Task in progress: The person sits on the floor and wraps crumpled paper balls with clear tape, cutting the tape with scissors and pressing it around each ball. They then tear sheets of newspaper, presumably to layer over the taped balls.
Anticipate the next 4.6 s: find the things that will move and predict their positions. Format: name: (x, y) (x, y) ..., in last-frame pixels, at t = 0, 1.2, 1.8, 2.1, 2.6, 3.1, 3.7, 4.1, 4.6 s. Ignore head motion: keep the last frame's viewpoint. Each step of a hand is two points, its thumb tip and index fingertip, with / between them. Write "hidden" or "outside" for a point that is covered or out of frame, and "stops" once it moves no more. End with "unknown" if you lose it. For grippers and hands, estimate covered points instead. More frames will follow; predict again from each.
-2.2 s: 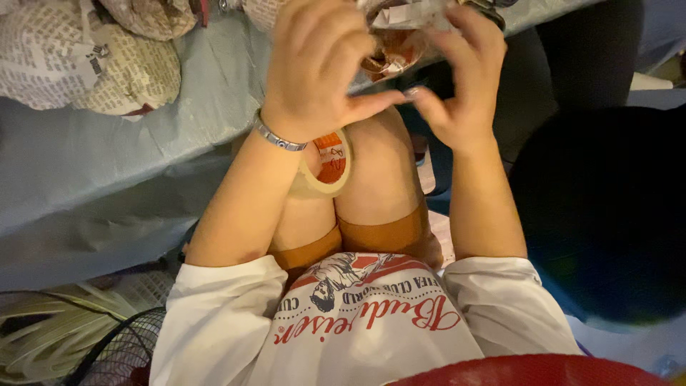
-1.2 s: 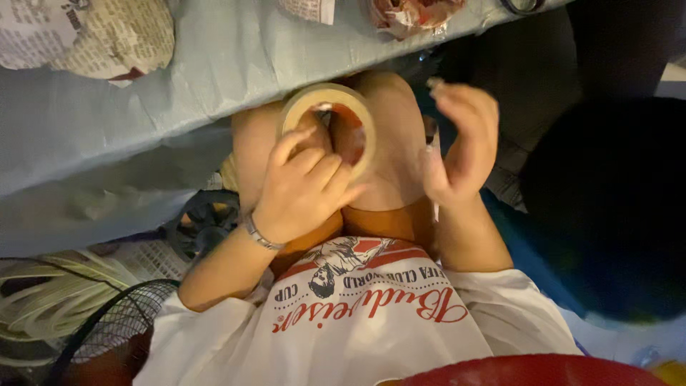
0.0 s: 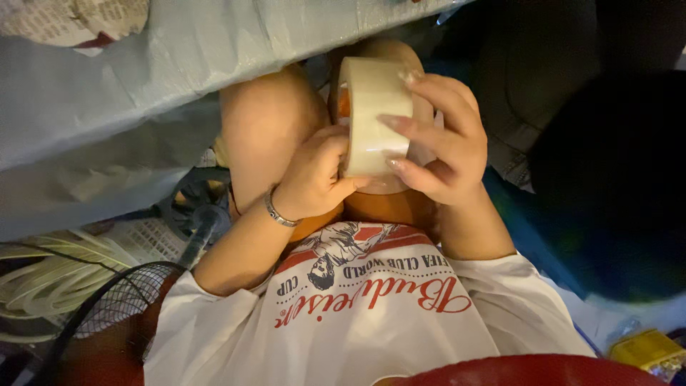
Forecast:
roll of clear tape: (375, 118) (372, 100) (380, 107) (384, 110) (370, 110) (381, 129) (378, 116) (362, 112) (371, 115)
left hand: (370, 176)/(364, 143) (363, 160)/(366, 146) (369, 167)/(373, 145) (366, 154)/(380, 139) (370, 161)/(377, 137) (374, 171)/(380, 146) (368, 153)/(375, 139) (374, 169)/(388, 141) (371, 167)/(380, 144)
right hand: (389, 164)/(394, 117) (392, 166)/(420, 92) (403, 168)/(422, 75) (423, 141)/(417, 84) (382, 172)/(402, 91) (411, 156)/(418, 85) (417, 151)/(419, 93) (393, 177)/(413, 115) (398, 174)/(429, 107)

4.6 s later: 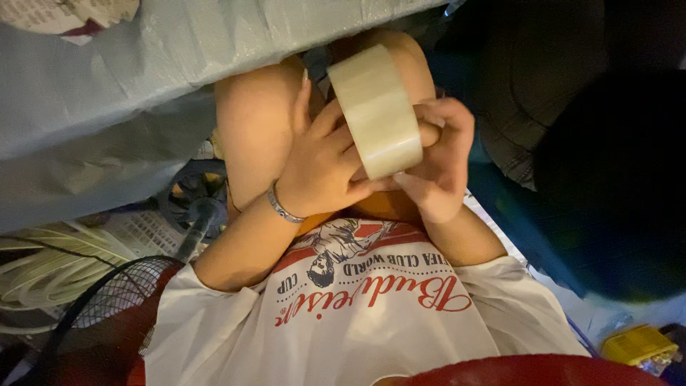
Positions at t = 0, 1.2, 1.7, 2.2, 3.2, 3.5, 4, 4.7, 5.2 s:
roll of clear tape: (375, 112) (394, 118) (381, 96) (381, 101) (376, 95) (374, 96) (372, 101) (367, 97) (364, 96)
left hand: (373, 166)/(383, 142) (369, 153)/(378, 140) (356, 157)/(360, 142) (360, 158)/(370, 135) (370, 162)/(373, 137) (368, 163)/(371, 138) (370, 166)/(371, 140) stops
right hand: (402, 174)/(436, 104) (411, 162)/(445, 79) (392, 142)/(412, 65) (385, 167)/(429, 70) (387, 152)/(418, 83) (385, 149)/(413, 84) (385, 160)/(412, 90) (383, 152)/(404, 84) (383, 136)/(396, 77)

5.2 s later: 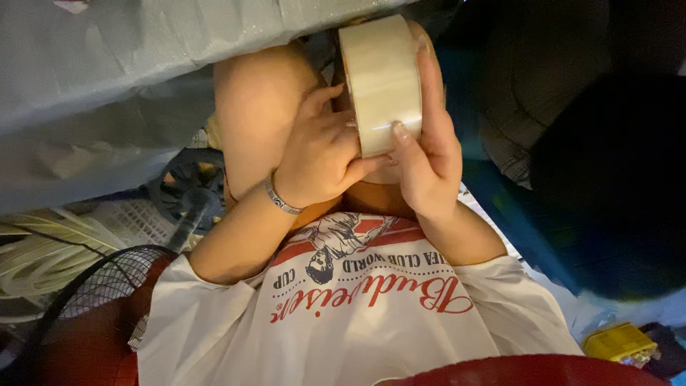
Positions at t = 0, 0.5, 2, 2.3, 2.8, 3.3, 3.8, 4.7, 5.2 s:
roll of clear tape: (381, 85) (380, 82) (374, 88) (376, 90) (376, 95) (372, 134) stops
left hand: (384, 159)/(379, 135) (387, 157)/(378, 129) (388, 161)/(381, 136) (389, 162)/(384, 139) (385, 166)/(372, 135) (366, 185)/(365, 161) (364, 175)/(348, 162) (364, 179)/(352, 165) (363, 180)/(343, 165)
right hand: (400, 128)/(419, 64) (411, 132)/(418, 60) (410, 116)/(409, 74) (412, 109)/(415, 71) (416, 120)/(422, 57) (396, 154)/(376, 88) (392, 133)/(372, 80) (416, 146)/(415, 92) (415, 152)/(407, 139)

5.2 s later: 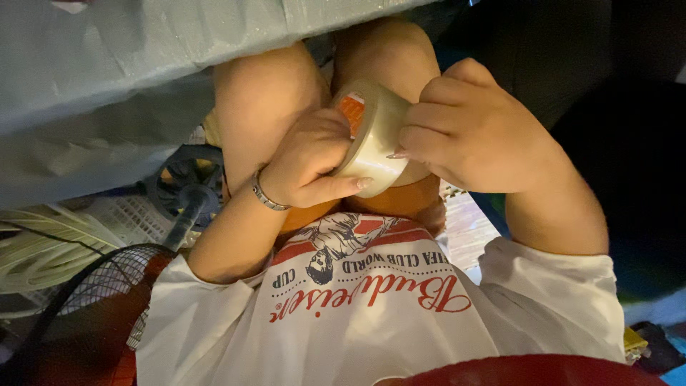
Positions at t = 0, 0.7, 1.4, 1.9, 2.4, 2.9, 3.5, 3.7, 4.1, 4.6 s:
roll of clear tape: (373, 137) (371, 141) (373, 142) (373, 143) (376, 155) (386, 156) (382, 153) (378, 152) (382, 154) (383, 157)
black-handled scissors: hidden hidden hidden hidden hidden hidden hidden (602, 65) (565, 89) (477, 131)
left hand: (365, 187)/(345, 170) (361, 193)/(342, 180) (362, 195)/(340, 183) (366, 190)/(352, 175) (387, 177)/(371, 119) (388, 111)/(382, 108) (380, 118)/(379, 108) (383, 123)/(379, 111) (386, 121)/(380, 111) (387, 131)/(382, 122)
right hand: (417, 158)/(410, 146) (415, 140)/(423, 132) (433, 141)/(435, 98) (395, 132)/(390, 120) (400, 135)/(399, 124) (655, 9)/outside (671, 27)/outside (600, 107)/(645, 64) (560, 144)/(602, 77) (500, 159)/(496, 101)

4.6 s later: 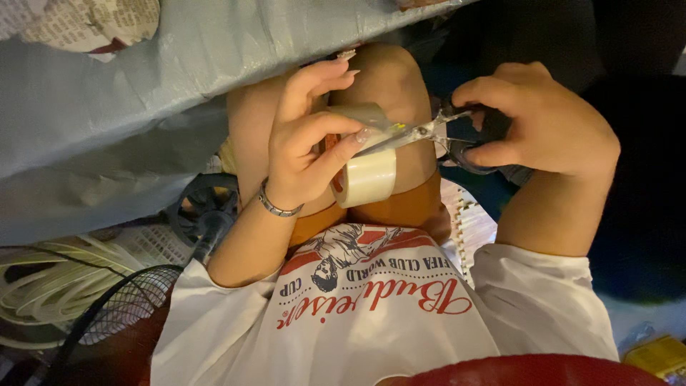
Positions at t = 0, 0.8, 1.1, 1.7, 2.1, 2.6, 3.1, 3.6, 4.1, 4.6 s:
roll of clear tape: (363, 159) (361, 161) (355, 229) stops
crumpled red and white paper ball: (422, 2) (422, 2) (422, 2) (422, 2) (422, 2) (422, 2) (422, 2) outside (474, 57) (397, 97)
black-handled scissors: (439, 130) (440, 105) outside outside outside stops
left hand: (364, 136)/(358, 128) (328, 106)/(340, 100) (343, 112)/(363, 100) (356, 110)/(368, 109) (362, 136)/(375, 110) (362, 142)/(380, 100) (385, 120)/(415, 52) (413, 40)/(402, 18) (400, 127)/outside (406, 140)/(401, 29)
right hand: (471, 155)/(460, 105) (469, 128)/(491, 90) (580, 29)/outside unknown

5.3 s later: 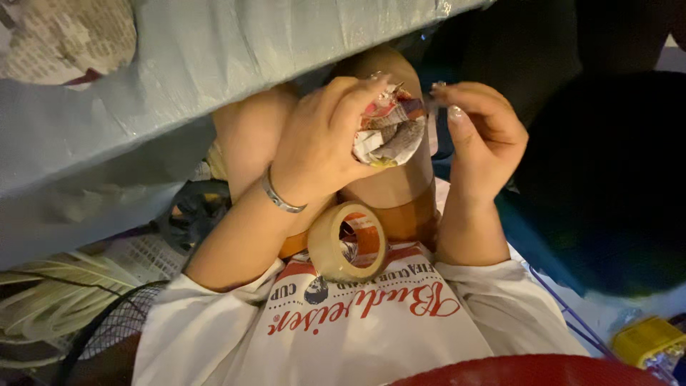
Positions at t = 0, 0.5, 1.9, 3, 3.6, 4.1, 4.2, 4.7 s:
crumpled red and white paper ball: (388, 127) (385, 123) (383, 126) (367, 126) stops
left hand: (392, 154)/(383, 82) (382, 159)/(385, 82) (381, 157)/(387, 81) (383, 146)/(366, 74) (376, 154)/(359, 80) (378, 152)/(362, 79) stops
right hand: (449, 114)/(452, 101) (457, 117)/(455, 112) (391, 136)/(404, 117) (383, 101)/(380, 84) (376, 99)/(382, 83) (381, 109)/(376, 99) (384, 110)/(377, 98) (386, 120)/(378, 102)

